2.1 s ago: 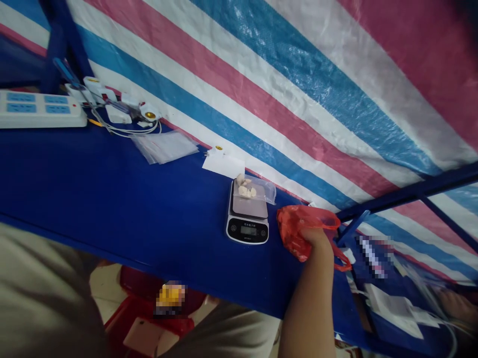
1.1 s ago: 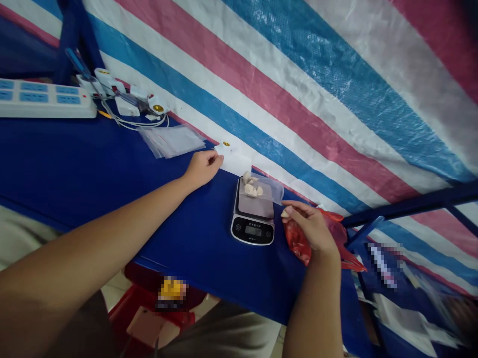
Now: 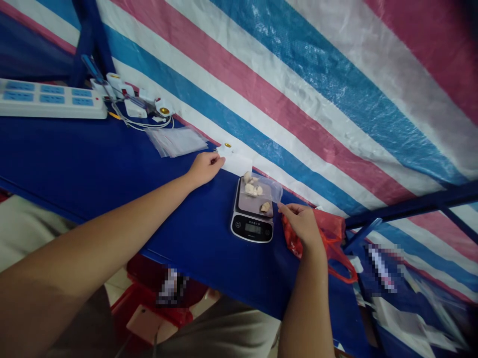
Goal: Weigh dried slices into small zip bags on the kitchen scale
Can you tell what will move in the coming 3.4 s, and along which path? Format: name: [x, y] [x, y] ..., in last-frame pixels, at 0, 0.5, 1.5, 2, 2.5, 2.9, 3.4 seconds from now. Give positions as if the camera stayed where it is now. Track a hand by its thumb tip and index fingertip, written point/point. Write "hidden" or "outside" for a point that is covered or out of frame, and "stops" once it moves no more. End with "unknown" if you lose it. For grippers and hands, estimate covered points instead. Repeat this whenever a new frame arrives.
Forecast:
pale dried slice: [265, 207] [265, 207] [265, 208] [262, 207] [287, 196] [269, 191] hidden
left hand: [224, 159]/[214, 168] [224, 159]/[215, 168] [223, 158]/[214, 167] [222, 158]/[213, 167] [240, 175]/[242, 172] [247, 184]/[251, 177] [234, 166]/[229, 170]
right hand: [278, 203]/[279, 213] [273, 205]/[275, 212] [267, 203]/[269, 211] [263, 201]/[266, 210] [289, 193]/[288, 197] [272, 194]/[275, 204] [286, 194]/[288, 203]

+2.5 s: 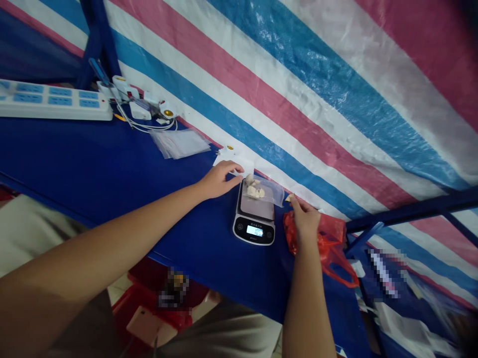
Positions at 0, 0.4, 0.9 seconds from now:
pale dried slice: [289, 199] [272, 194] hidden
left hand: [243, 178]/[245, 175] [250, 186]/[254, 180] [237, 169]/[232, 172]
right hand: [291, 195]/[291, 200] [274, 196]/[278, 206] [289, 196]/[290, 206]

